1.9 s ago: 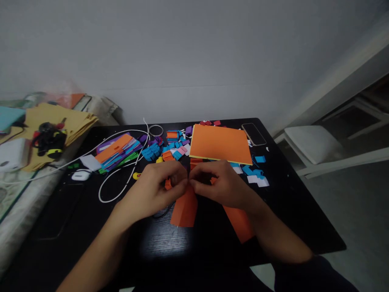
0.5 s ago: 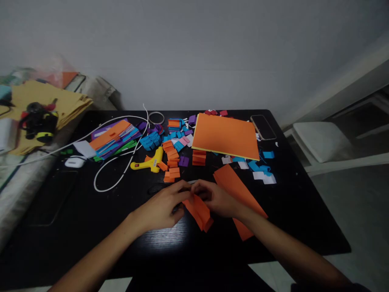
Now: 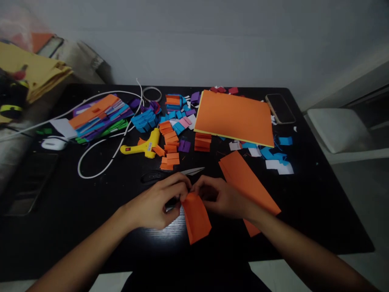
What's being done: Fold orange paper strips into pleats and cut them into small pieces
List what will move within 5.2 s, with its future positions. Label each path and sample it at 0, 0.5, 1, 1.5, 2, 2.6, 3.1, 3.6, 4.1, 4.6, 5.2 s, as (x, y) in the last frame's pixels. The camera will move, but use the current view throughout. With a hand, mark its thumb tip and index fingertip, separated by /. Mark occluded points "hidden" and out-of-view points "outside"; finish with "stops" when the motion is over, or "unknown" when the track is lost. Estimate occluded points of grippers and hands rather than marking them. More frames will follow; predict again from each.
creased orange paper strip: (196, 215) (198, 221) (202, 215) (201, 205) (194, 190) (194, 186) (194, 187) (194, 188) (187, 200) (194, 187) (195, 190)
left hand: (176, 205)/(183, 207) (184, 205)/(187, 210) (188, 203)/(193, 206) (184, 203)/(191, 200) (188, 193)/(185, 191) (186, 187)/(185, 189) (189, 190)/(188, 185) (189, 190)/(188, 187) (177, 195)/(186, 191) (182, 183)/(189, 180) (191, 191)/(189, 199)
right hand: (192, 206)/(195, 196) (197, 209)/(197, 210) (197, 208)/(200, 207) (197, 202)/(192, 192) (195, 196)/(196, 188) (195, 193)/(197, 187) (195, 192)/(198, 189) (195, 192)/(199, 190) (201, 188)/(201, 197) (195, 192)/(196, 193) (193, 193)/(193, 191)

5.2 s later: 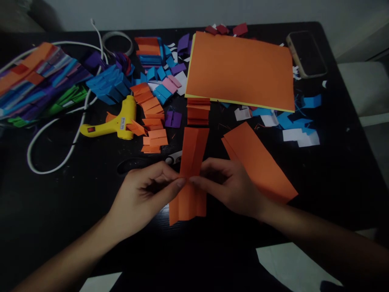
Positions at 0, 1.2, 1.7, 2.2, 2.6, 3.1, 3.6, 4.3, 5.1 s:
creased orange paper strip: (190, 177) (168, 163) (190, 173) (188, 172) (187, 173) (188, 177) (187, 178) (187, 175) (188, 182)
left hand: (184, 180)/(182, 190) (169, 172)/(171, 173) (171, 186)/(190, 178) (179, 173)/(174, 189) (177, 172)/(175, 191) (181, 175)/(181, 187) (182, 177)/(177, 191) (183, 183)/(187, 186) (185, 187)/(186, 196)
right hand: (187, 182)/(188, 179) (195, 177)/(194, 168) (196, 175)/(192, 169) (191, 180)/(189, 172) (189, 188)/(189, 175) (189, 183)/(186, 175) (187, 187)/(186, 184) (191, 181)/(194, 183) (189, 190)/(190, 188)

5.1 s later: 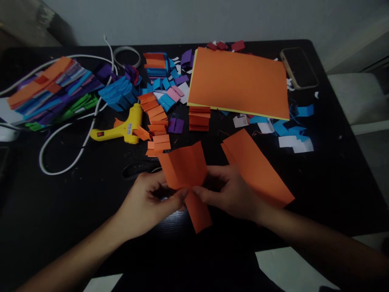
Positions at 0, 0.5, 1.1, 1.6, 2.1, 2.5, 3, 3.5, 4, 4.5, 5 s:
creased orange paper strip: (189, 184) (185, 173) (188, 171) (189, 171) (180, 178) (178, 179) (178, 183) (180, 183) (181, 184) (183, 178) (187, 185)
left hand: (186, 189)/(188, 198) (184, 187)/(185, 198) (180, 182)/(184, 181) (160, 167)/(160, 167) (181, 180)/(178, 169) (185, 184)/(187, 183) (187, 183)/(187, 184) (187, 185)/(184, 190) (188, 189)/(188, 189) (188, 184)/(182, 204) (173, 171)/(170, 162)
right hand: (190, 192)/(191, 190) (192, 182)/(195, 177) (195, 178)/(199, 174) (194, 178)/(198, 174) (190, 186)/(194, 179) (186, 195)/(193, 188) (185, 194)/(191, 192) (188, 189)/(194, 186) (198, 171)/(201, 175) (192, 178)/(195, 180) (190, 187)/(191, 187)

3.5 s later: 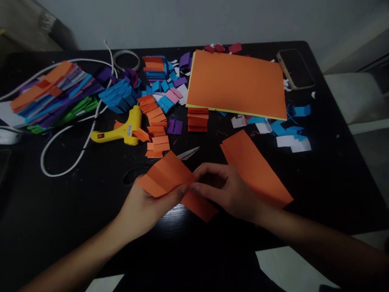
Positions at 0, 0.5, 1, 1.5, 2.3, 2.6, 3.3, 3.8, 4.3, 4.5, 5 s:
creased orange paper strip: (179, 183) (181, 184) (182, 178) (186, 185) (188, 197) (191, 198) (186, 198) (188, 202) (186, 185) (189, 173) (188, 181)
left hand: (186, 185)/(183, 190) (187, 189)/(187, 190) (187, 185)/(182, 204) (172, 172)/(169, 163) (171, 178)/(170, 178) (167, 176)/(171, 178) (181, 179)/(177, 182) (177, 176)/(172, 185) (139, 152)/(171, 158) (184, 184)/(182, 170) (181, 184)/(180, 178)
right hand: (187, 189)/(193, 187) (196, 171)/(200, 175) (191, 178)/(195, 181) (189, 187)/(190, 187) (188, 191)/(192, 183) (190, 180)/(190, 181) (183, 195)/(181, 195) (184, 195)/(185, 200) (190, 189)/(192, 177) (191, 181)/(197, 168) (195, 180)/(198, 171)

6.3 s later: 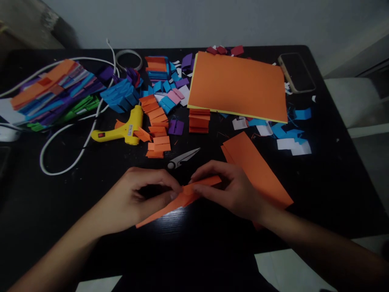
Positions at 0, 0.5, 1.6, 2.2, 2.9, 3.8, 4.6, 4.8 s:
creased orange paper strip: (184, 197) (186, 205) (189, 186) (193, 199) (194, 195) (192, 200) (192, 200) (190, 194)
left hand: (176, 190)/(181, 196) (188, 199)/(188, 205) (187, 185)/(186, 191) (186, 185)/(187, 185) (179, 186)/(189, 184) (187, 185)/(188, 186) (188, 185)/(189, 186) (189, 185)/(187, 183)
right hand: (191, 188)/(192, 181) (187, 197)/(189, 191) (190, 188)/(194, 176) (191, 185)/(193, 180) (188, 187)/(192, 181) (191, 183)/(191, 184) (191, 182)/(191, 184) (192, 176)/(193, 177)

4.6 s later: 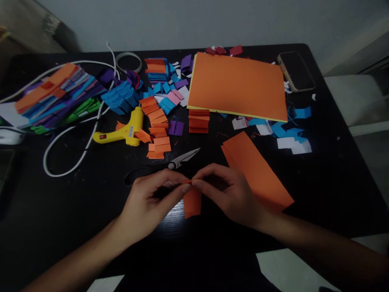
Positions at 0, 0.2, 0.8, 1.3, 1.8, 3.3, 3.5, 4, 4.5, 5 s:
creased orange paper strip: (192, 200) (191, 194) (189, 189) (187, 188) (188, 183) (188, 199) (190, 193) (194, 194) (189, 176) (193, 197)
left hand: (188, 185)/(190, 186) (189, 185)/(188, 183) (188, 186)/(188, 176) (186, 183)/(187, 176) (181, 179)/(184, 176) (183, 181)/(184, 186) (180, 176)/(181, 178) (179, 179)/(184, 182) (176, 174)/(169, 160) (181, 177)/(185, 171)
right hand: (191, 182)/(191, 184) (193, 176)/(194, 177) (194, 172)/(196, 173) (195, 173)/(195, 174) (197, 170)/(198, 173) (193, 179)/(191, 183) (189, 188)/(188, 183) (191, 186)/(189, 189) (191, 186)/(189, 170) (192, 186)/(188, 168)

